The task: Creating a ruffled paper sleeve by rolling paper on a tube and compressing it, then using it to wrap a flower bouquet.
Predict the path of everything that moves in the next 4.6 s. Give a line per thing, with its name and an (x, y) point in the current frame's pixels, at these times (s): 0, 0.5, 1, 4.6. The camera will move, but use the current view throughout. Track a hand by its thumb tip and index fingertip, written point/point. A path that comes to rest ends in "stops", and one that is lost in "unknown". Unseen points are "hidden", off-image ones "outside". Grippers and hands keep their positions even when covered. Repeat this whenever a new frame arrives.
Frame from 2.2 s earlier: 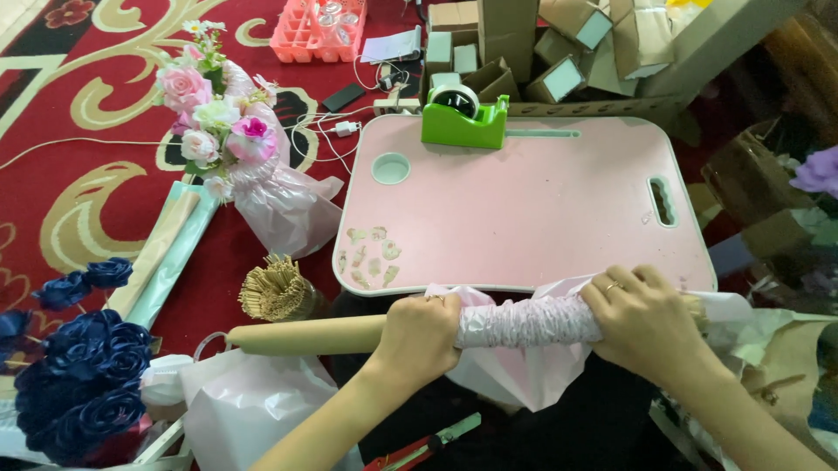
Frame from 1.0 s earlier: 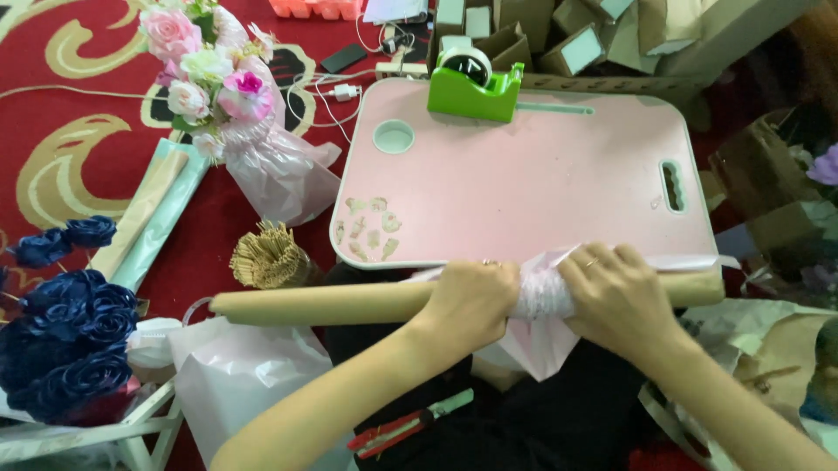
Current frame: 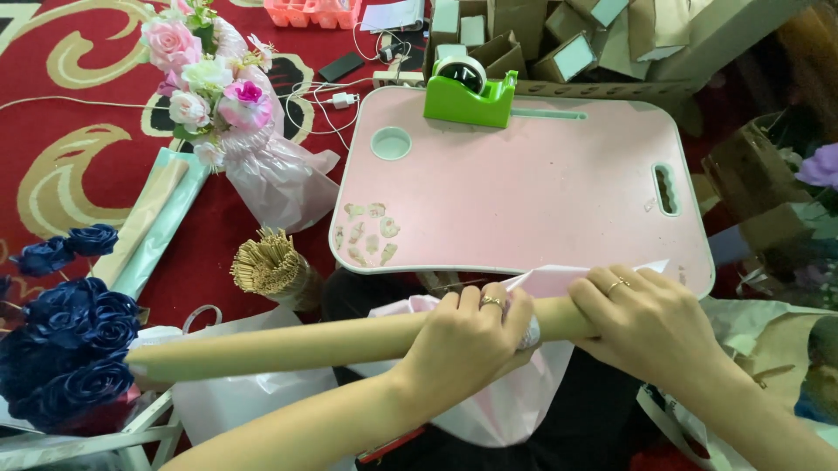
pale pink wrapping paper sheet: (519, 351) (497, 373) (480, 372) (48, 304)
brown cardboard tube: (399, 338) (375, 372) (463, 350) (367, 363)
left hand: (528, 323)/(509, 295) (503, 370)/(471, 328) (481, 371)/(445, 343) outside
right hand: (571, 306)/(593, 307) (576, 341)/(588, 312) (651, 320)/(644, 288) (461, 405)/(443, 369)

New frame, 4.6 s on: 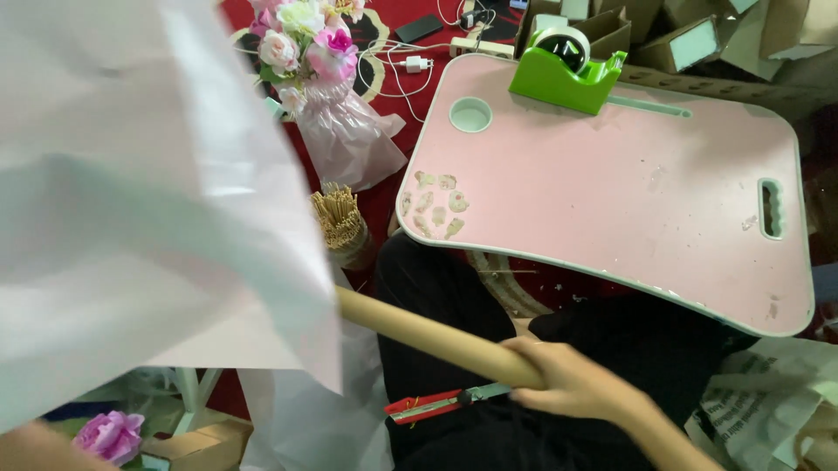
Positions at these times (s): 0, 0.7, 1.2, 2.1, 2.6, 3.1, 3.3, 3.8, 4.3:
pale pink wrapping paper sheet: (157, 222) (606, 209) (633, 341) (628, 359) (628, 371) (626, 375) (625, 377) (616, 385) (652, 388)
brown cardboard tube: (426, 335) (337, 326) stops
left hand: (65, 189)/(37, 188) (437, 251)/(458, 213) (649, 355)/(608, 296) (529, 245)/(584, 245) (578, 289)/(639, 291) (583, 297)/(643, 286) (592, 305)/(651, 292) (614, 332)/(666, 300) (626, 336)/(676, 304)
right hand: (515, 395)/(498, 355) outside/(828, 377) (667, 372)/(628, 302) (747, 313)/(696, 293) (705, 332)/(649, 317) (701, 353)/(633, 312) (695, 362)/(628, 314) (649, 393)/(589, 345) (622, 387)/(588, 350)

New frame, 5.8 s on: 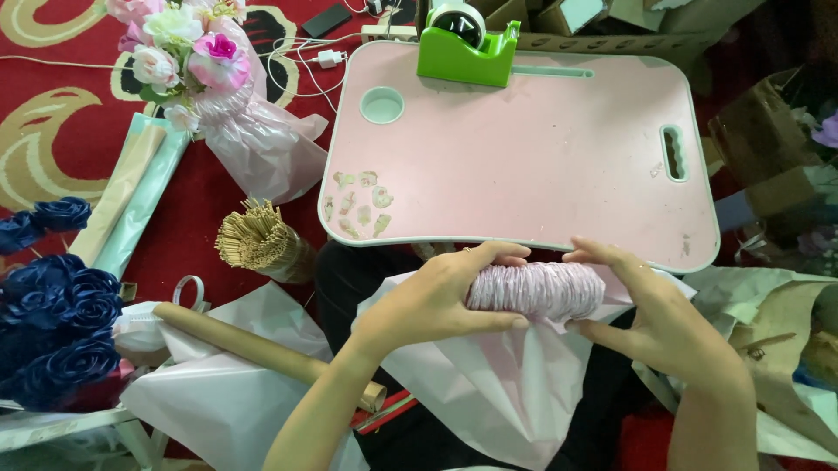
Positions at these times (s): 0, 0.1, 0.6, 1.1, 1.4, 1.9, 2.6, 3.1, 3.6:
pale pink wrapping paper sheet: (530, 334) (531, 333) (535, 337) (526, 340) (518, 334) (505, 314) (508, 303) (511, 260) (502, 226)
left hand: (525, 326)/(530, 257) (527, 326)/(531, 263) (488, 338)/(498, 267) (452, 317)/(436, 297) (420, 297)/(419, 275) (355, 272)/(364, 241) (331, 238)/(335, 224) (348, 194)/(339, 178) (461, 217)/(456, 201)
right hand: (573, 330)/(570, 243) (561, 333)/(558, 254) (569, 331)/(566, 260) (599, 321)/(587, 260) (620, 304)/(603, 246) (658, 269)/(646, 226) (683, 243)/(668, 221) (652, 192)/(657, 177) (543, 206)/(549, 185)

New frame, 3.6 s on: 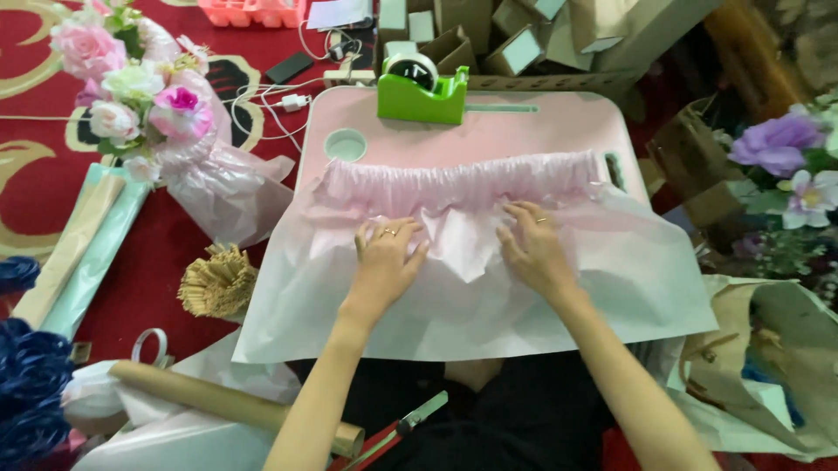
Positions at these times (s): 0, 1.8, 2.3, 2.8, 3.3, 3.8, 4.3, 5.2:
pale pink wrapping paper sheet: (465, 251) (453, 250) (453, 250) (453, 250) (453, 250) (469, 244) (463, 259) (465, 270)
purple flower bouquet on cardboard base: (720, 203) (781, 141) (679, 172) (492, 230) (525, 240) (679, 263) (692, 175) (576, 176)
left hand: (426, 245)/(420, 230) (387, 338)/(396, 309) (496, 349)/(512, 322) (503, 344)/(492, 294) (489, 373)/(483, 312) (334, 168)/(309, 168) (332, 199)/(325, 214) (305, 202)/(314, 229)
right hand: (501, 230)/(505, 210) outside unknown

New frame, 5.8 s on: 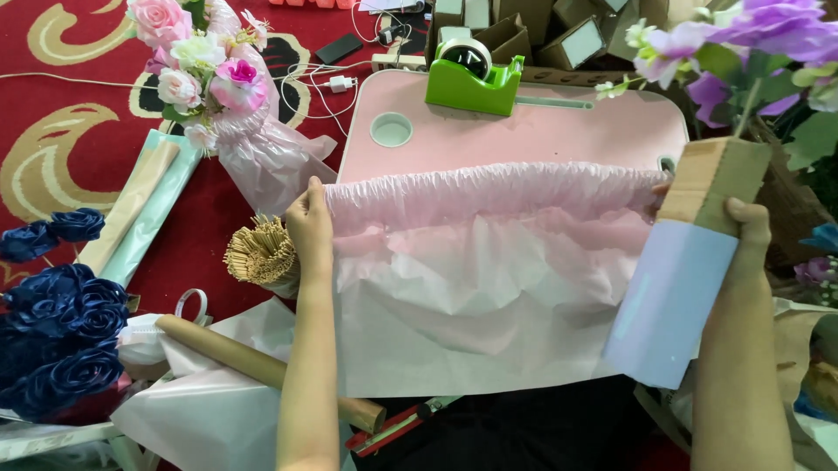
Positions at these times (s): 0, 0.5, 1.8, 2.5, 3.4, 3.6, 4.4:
pale pink wrapping paper sheet: (491, 272) (496, 280) (508, 277) (579, 246) (554, 241) (533, 245) (551, 248)
purple flower bouquet on cardboard base: (717, 173) (729, 182) (727, 199) (534, 254) (557, 290) (549, 289) (500, 208)
left hand: (315, 182)/(330, 205) (322, 179)/(326, 215) (372, 230)/(367, 227) (409, 210)/(402, 208) (435, 246)/(432, 243) (377, 231)/(367, 222) (358, 368)/(340, 365)
right hand: (723, 203)/(667, 177) (735, 212)/(693, 183) (696, 244)/(704, 205) (546, 277)/(544, 241) (545, 314)/(545, 271) (546, 310)/(533, 266) (519, 216)/(475, 209)

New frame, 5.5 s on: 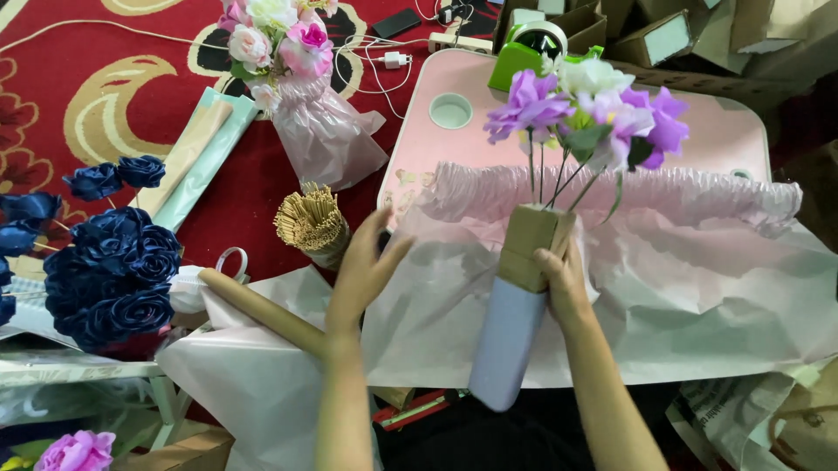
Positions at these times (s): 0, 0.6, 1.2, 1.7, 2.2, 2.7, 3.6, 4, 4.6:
pale pink wrapping paper sheet: (602, 268) (628, 271) (639, 283) (649, 283) (650, 292) (649, 293) (654, 298) (656, 299) (662, 303)
purple flower bouquet on cardboard base: (537, 235) (531, 251) (568, 271) (567, 278) (583, 281) (595, 278) (613, 279) (607, 279) (605, 288)
left hand: (413, 239)/(388, 210) (488, 238)/(465, 232) (544, 279)/(536, 275) (540, 284)/(534, 276) (548, 296)/(546, 286) (568, 311)/(561, 299) (586, 317)/(584, 317) (586, 316)/(583, 304) (563, 344)/(578, 291)
right hand: (533, 247)/(545, 208) (505, 264)/(549, 225) (530, 276)/(567, 237) (587, 283)/(588, 238) (557, 280)/(581, 260) (576, 274)/(596, 260) (593, 284)/(612, 262) (591, 288)/(612, 262) (594, 297)/(618, 268)

